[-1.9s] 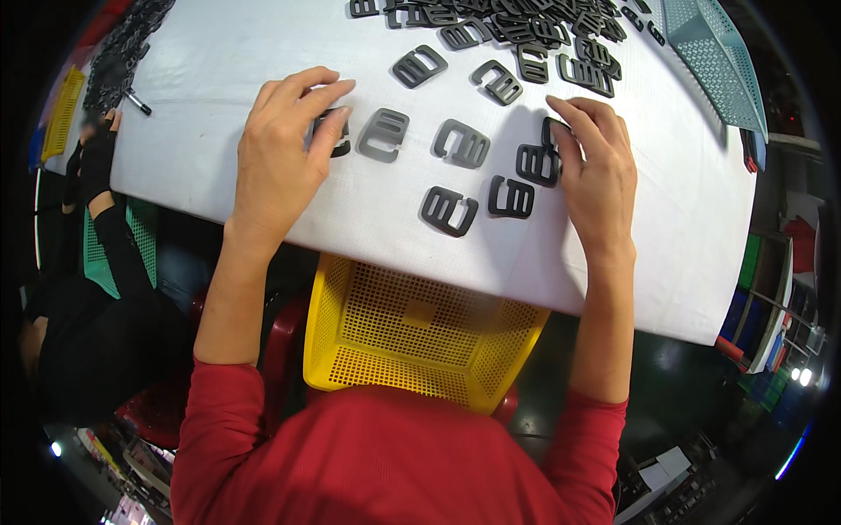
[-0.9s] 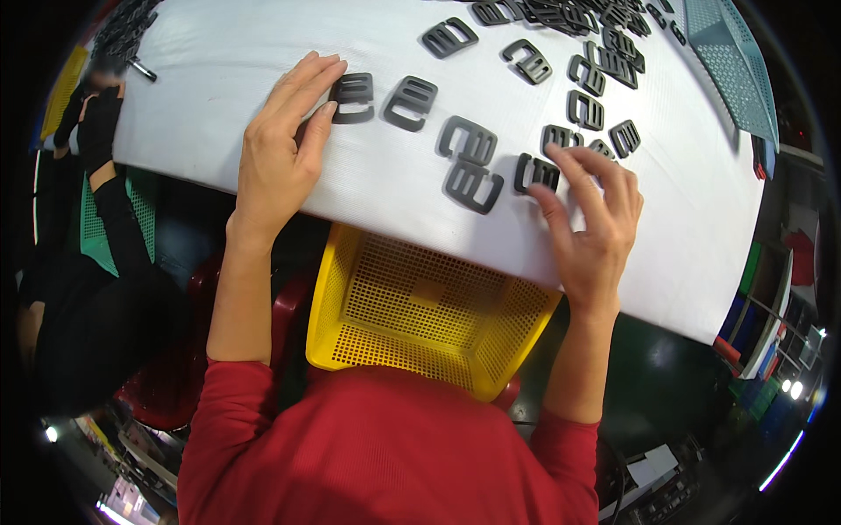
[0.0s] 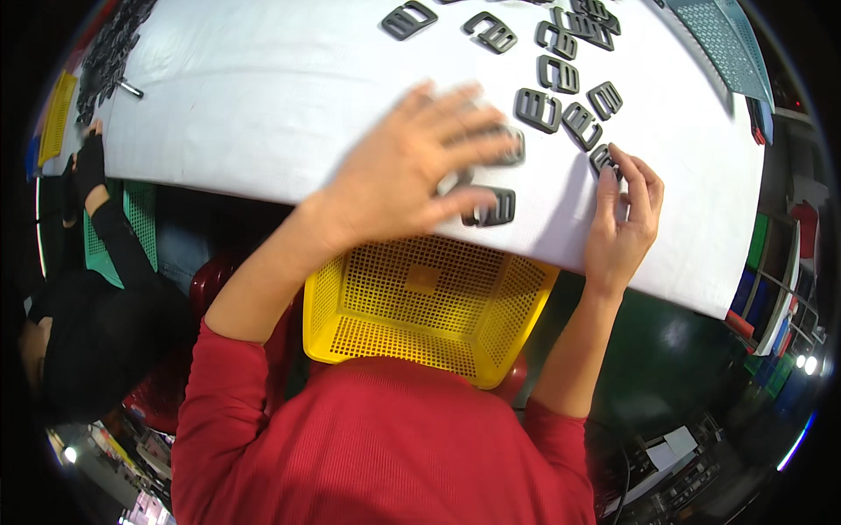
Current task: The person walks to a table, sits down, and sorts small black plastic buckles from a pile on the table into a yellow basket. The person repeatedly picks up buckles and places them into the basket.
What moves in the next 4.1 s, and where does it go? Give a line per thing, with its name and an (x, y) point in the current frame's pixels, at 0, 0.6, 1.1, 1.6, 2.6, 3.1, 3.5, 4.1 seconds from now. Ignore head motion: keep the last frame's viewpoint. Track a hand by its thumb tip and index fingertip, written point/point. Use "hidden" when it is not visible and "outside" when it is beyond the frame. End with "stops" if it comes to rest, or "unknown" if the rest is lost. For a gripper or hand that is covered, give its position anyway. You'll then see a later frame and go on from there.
black plastic buckle: (537, 110) (535, 111) (481, 175) (478, 200) hidden hidden hidden hidden
black plastic buckle: (409, 20) (409, 20) (458, 96) hidden hidden hidden hidden hidden
black plastic buckle: (490, 31) (490, 31) (490, 35) (479, 154) hidden hidden hidden hidden
black plastic buckle: (557, 75) (557, 75) (557, 75) (514, 136) hidden hidden hidden hidden
black plastic buckle: (581, 126) (562, 117) (555, 157) hidden hidden hidden hidden hidden
black plastic buckle: (605, 161) (578, 196) (578, 196) hidden hidden hidden hidden hidden
black plastic buckle: hidden hidden hidden hidden (465, 99) (446, 126) (420, 90) (404, 98)
black plastic buckle: hidden hidden hidden hidden (567, 107) (567, 107) (516, 131) (517, 136)
left hand: (479, 196)/(514, 145) (507, 148)/(538, 118) (477, 55)/(491, 22) (478, 179)/(511, 107) (481, 85)/(481, 67) (436, 74)/(458, 45) (394, 110)/(415, 82) (461, 34)/(470, 9)
right hand: (605, 173)/(614, 148) (570, 148)/(572, 117) (561, 87)/(568, 41) (512, 161)/(520, 106) (608, 108)/(602, 88) (599, 71)/(594, 65) (494, 139)/(496, 104) (531, 47)/(528, 41)

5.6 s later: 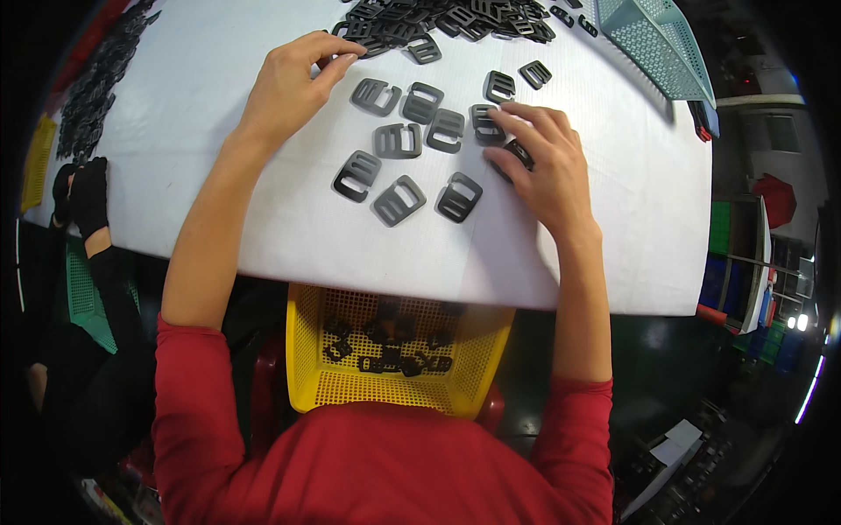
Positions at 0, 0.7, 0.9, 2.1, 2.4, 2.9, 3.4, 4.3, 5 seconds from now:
black plastic buckle: (515, 157) (500, 229) (500, 229) hidden hidden hidden hidden hidden hidden
black plastic buckle: hidden hidden hidden hidden hidden (447, 148) (445, 148) (422, 187) (422, 187)
left hand: (347, 60)/(356, 52) (357, 77)/(374, 66) (332, 114)/(349, 100) (374, 223)/(392, 212) (419, 36)/(414, 11) (397, 80)/(415, 65) (390, 79)/(399, 55) (420, 63)/(430, 56) (304, 61)/(330, 45)
right hand: (496, 143)/(496, 118) (521, 159)/(517, 146) (551, 155)/(552, 136) (437, 294)/(427, 262) (489, 117)/(492, 91) (520, 114)/(515, 100) (458, 167)/(455, 139) (506, 74)/(496, 66) (444, 58)/(440, 44)

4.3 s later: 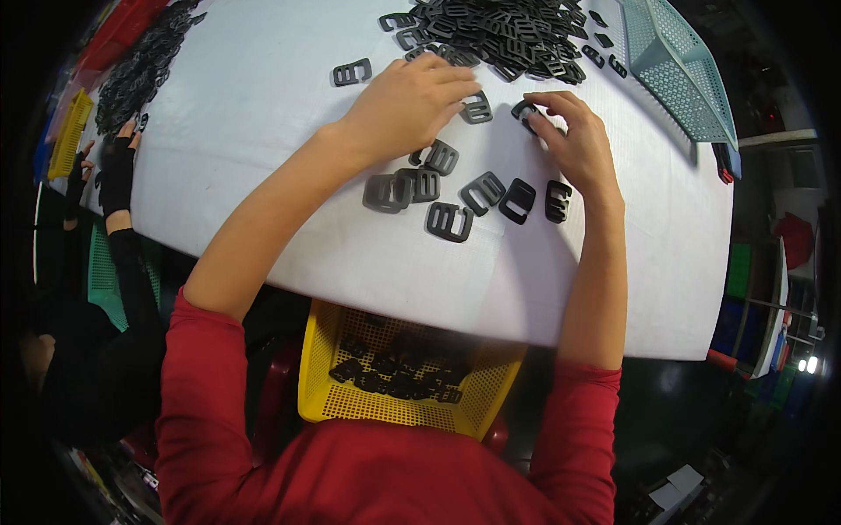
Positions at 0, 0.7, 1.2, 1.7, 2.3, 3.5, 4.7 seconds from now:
black plastic buckle: (386, 193) (386, 193) (386, 193) (386, 193) (386, 193) (386, 193) (394, 214)
black plastic buckle: hidden hidden (476, 80) (478, 70) (502, 66) (473, 93) hidden
left hand: (457, 99)/(467, 93) (346, 84)/(372, 71) (392, 77)/(412, 73) (468, 58)/(470, 51) (482, 49)/(497, 56) (379, 67)/(388, 58) (382, 237)/(397, 204)
right hand: (538, 115)/(529, 106) (481, 95)/(477, 80) (478, 83)/(482, 65) (492, 75)/(492, 59) (516, 68)/(520, 54) (496, 97)/(491, 77) (443, 188)/(437, 160)

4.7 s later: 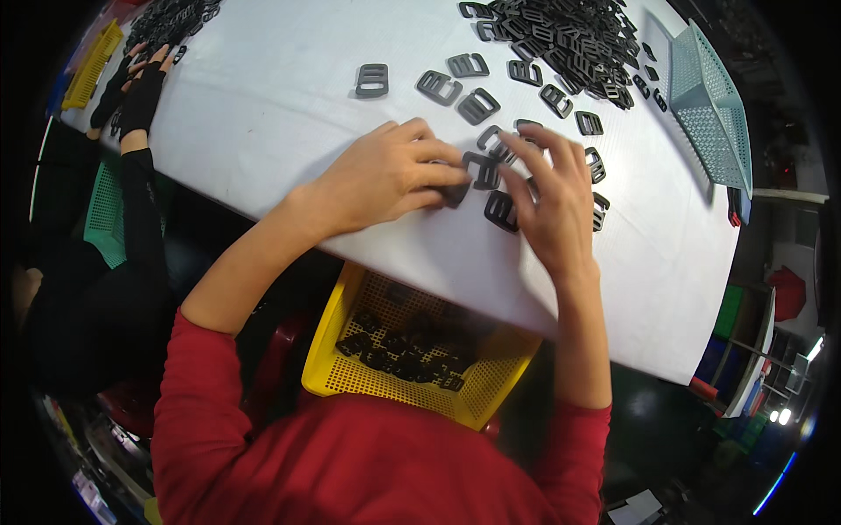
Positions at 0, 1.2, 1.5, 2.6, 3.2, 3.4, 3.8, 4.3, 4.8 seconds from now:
black plastic buckle: hidden hidden hidden hidden hidden hidden hidden (523, 166) (476, 185)
black plastic buckle: hidden hidden hidden hidden hidden hidden hidden (563, 206) (523, 208)
left hand: (433, 209)/(456, 179) (475, 247)/(514, 209) (459, 356)/(495, 344) (451, 277)/(487, 256) (460, 302)/(479, 277) (525, 56)/(534, 44) (547, 75)/(553, 61) (493, 160)/(515, 145) (483, 83)/(496, 72)
right hand: (503, 174)/(504, 146) (566, 231)/(579, 200) (521, 243)/(530, 203) (505, 290)/(510, 255) (493, 312)/(489, 285) (593, 145)/(600, 123) (566, 77)/(568, 59) (567, 188)/(574, 171) (517, 91)/(520, 66)

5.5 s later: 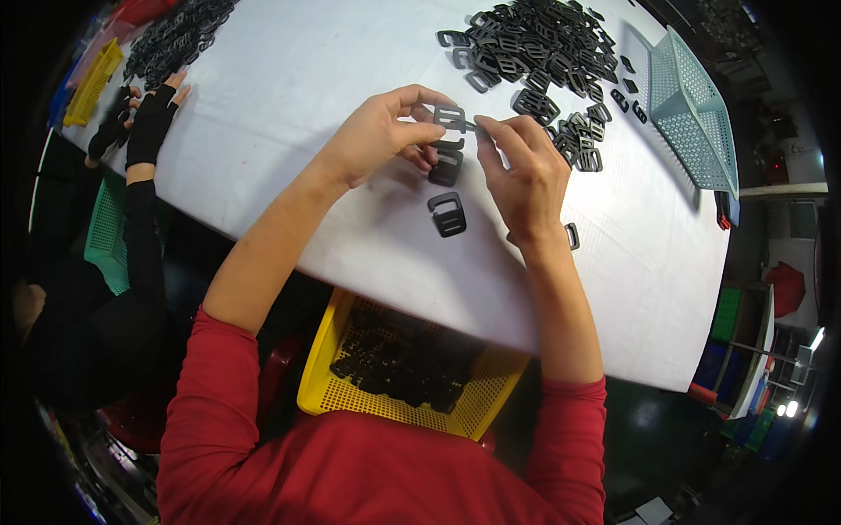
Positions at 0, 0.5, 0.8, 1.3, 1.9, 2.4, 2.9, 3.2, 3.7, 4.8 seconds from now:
black plastic buckle: (451, 118) (393, 129) (401, 132) stops
black plastic buckle: hidden hidden (506, 104) (466, 127) (506, 118) (505, 115) (505, 115) (505, 115) hidden (503, 139)
left hand: (443, 130)/(454, 108) (389, 125)/(393, 112) (416, 111)/(429, 90) (432, 123)/(446, 109) (419, 119)/(438, 97) (405, 195)/(415, 174) (502, 179)/(517, 151) (530, 208)/(543, 187) (500, 150)/(525, 133) (478, 145)/(504, 126)
right hand: (482, 139)/(483, 125) (485, 128)/(492, 108) (520, 113)/(513, 99) (491, 109)/(482, 129) (519, 122)/(530, 123) (514, 134)/(518, 117) (524, 245)/(529, 222) (562, 237)/(567, 221) (561, 175)/(556, 158) (605, 199)/(609, 180)

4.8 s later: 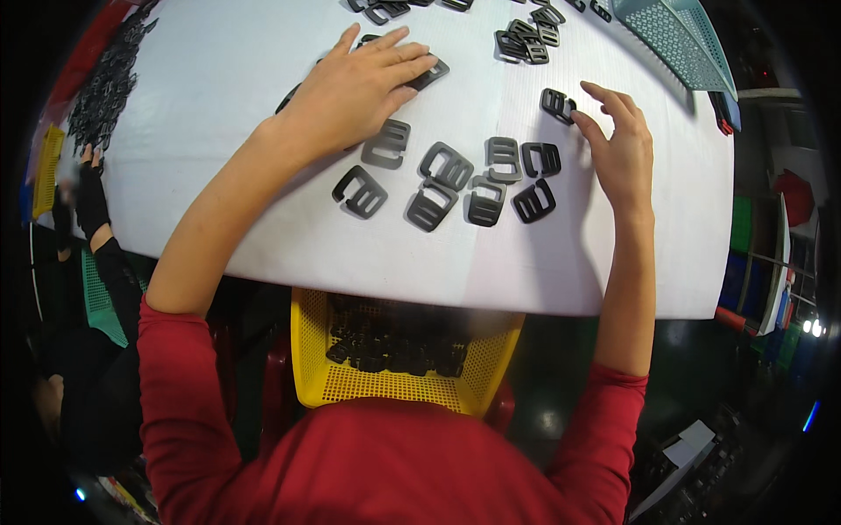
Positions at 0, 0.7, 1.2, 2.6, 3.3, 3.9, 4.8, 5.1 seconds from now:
left hand: (403, 87)/(428, 58) (327, 190)/(354, 159) (289, 198)/(277, 138) (337, 110)/(334, 40) (400, 285)/(417, 273) (426, 59)/(443, 27) (312, 150)/(328, 121) (320, 129)/(326, 109)
right hand: (577, 113)/(578, 90) (480, 193)/(473, 160) (440, 251)/(445, 182) (522, 152)/(548, 95) (452, 312)/(440, 275) (461, 35)/(464, 12) (443, 173)/(430, 161) (394, 107)/(382, 86)

